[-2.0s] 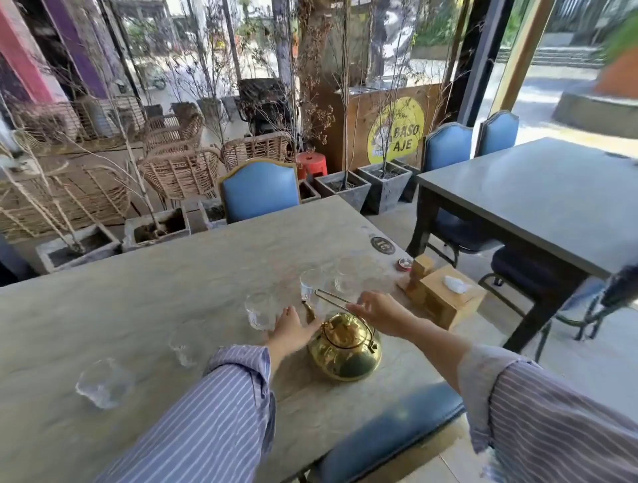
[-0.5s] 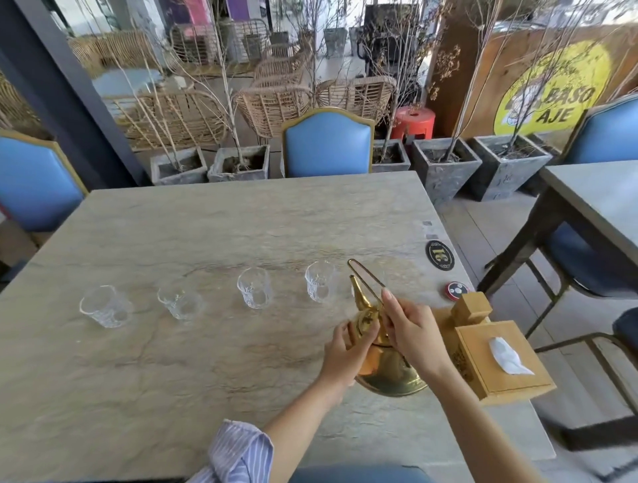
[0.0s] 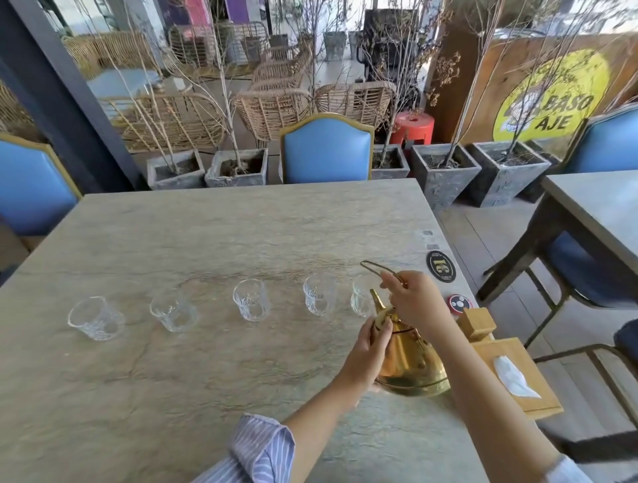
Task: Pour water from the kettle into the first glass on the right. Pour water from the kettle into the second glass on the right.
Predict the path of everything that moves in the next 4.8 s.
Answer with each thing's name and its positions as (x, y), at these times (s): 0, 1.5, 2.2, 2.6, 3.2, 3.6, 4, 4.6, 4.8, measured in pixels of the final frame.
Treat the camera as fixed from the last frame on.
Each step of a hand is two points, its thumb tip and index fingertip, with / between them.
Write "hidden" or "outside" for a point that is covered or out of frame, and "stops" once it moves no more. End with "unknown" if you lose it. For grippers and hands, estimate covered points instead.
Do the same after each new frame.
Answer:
golden kettle: (410, 357) (446, 336) (421, 349) (404, 349) (377, 332) (381, 322) (390, 314) (404, 303) (409, 301)
left hand: (387, 319)/(382, 315) (411, 293)/(408, 304) (410, 303)/(395, 310) (396, 312)/(374, 304) (361, 294)/(352, 302) (357, 284)/(353, 303) (359, 282)/(360, 299) (369, 272)/(373, 292) (373, 271)/(376, 292)
right hand: (381, 269)/(382, 292) (385, 235)/(403, 256) (391, 254)/(409, 279) (389, 267)/(402, 296) (333, 256)/(346, 270) (323, 249)/(344, 257) (321, 241)/(341, 249) (323, 228)/(348, 235) (325, 225)/(349, 232)

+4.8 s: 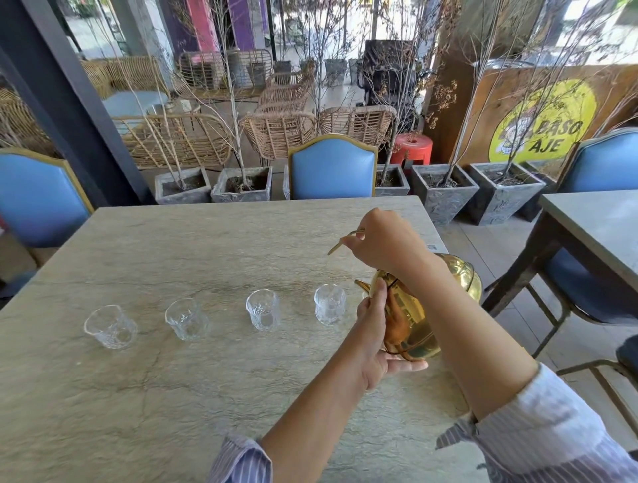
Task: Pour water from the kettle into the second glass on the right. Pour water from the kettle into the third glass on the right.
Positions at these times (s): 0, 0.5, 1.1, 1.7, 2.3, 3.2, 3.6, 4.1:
golden kettle: (422, 307) (409, 320) (384, 339) (321, 336) (304, 328) (310, 306) (310, 304) (297, 340)
left hand: (388, 278)/(388, 300) (381, 291)/(379, 307) (368, 308)/(357, 306) (300, 308)/(294, 316) (280, 303)/(289, 318) (273, 285)/(296, 300) (273, 284)/(296, 302) (278, 307)/(285, 320)
right hand: (342, 235)/(365, 242) (341, 247)/(361, 253) (346, 266)/(352, 269) (268, 266)/(281, 266) (240, 266)/(255, 267) (232, 242)/(253, 239) (234, 238)/(254, 235) (252, 261)/(265, 261)

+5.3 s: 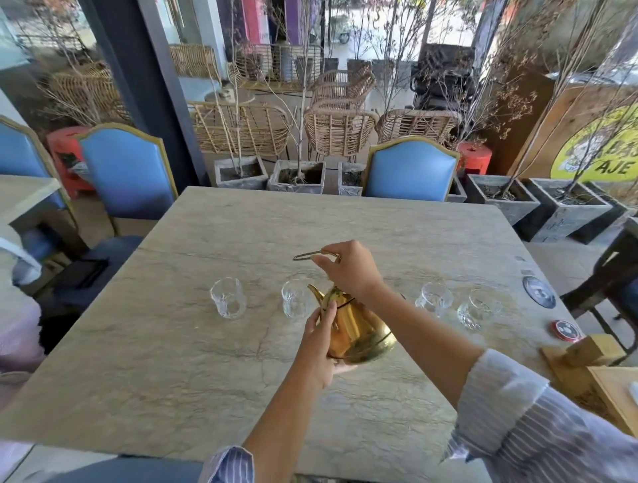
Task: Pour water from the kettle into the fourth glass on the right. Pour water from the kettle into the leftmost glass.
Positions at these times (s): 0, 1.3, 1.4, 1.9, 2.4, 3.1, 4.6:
golden kettle: (358, 325) (365, 292) (366, 289) (369, 281) (350, 317) (306, 317) (276, 274)
left hand: (340, 297)/(330, 306) (334, 269)/(353, 289) (334, 267)/(355, 288) (333, 264)/(354, 282) (329, 288)/(342, 309) (290, 291)/(279, 296) (243, 263)/(271, 277)
right hand: (315, 251)/(318, 251) (293, 233)/(314, 237) (292, 230)/(314, 235) (288, 224)/(310, 228) (296, 247)/(304, 250) (277, 251)/(282, 246) (198, 234)/(211, 227)

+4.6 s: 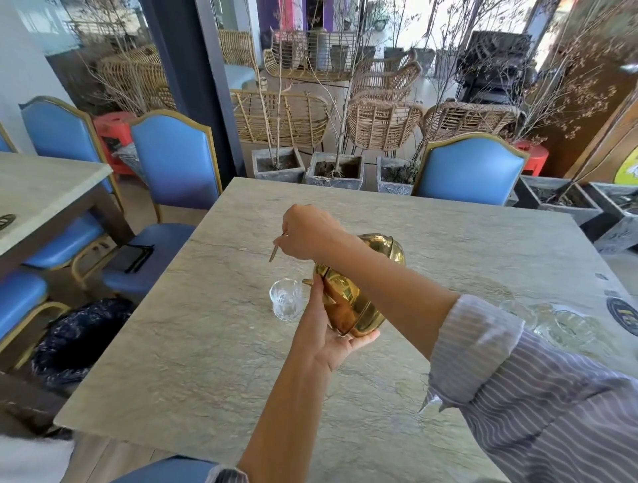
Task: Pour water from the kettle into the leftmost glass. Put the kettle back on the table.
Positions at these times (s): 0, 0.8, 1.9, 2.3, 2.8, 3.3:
golden kettle: (357, 285) (363, 276) (406, 375) (486, 419) (609, 463) outside
left hand: (323, 272)/(345, 286) (326, 263)/(353, 274) (396, 355)/(352, 332) (490, 408)/(424, 381) (627, 461)/(521, 418) outside/(553, 420)
right hand: (277, 237)/(287, 229) (275, 226)/(286, 217) (393, 322)/(408, 321) (508, 387)/(536, 394) outside outside

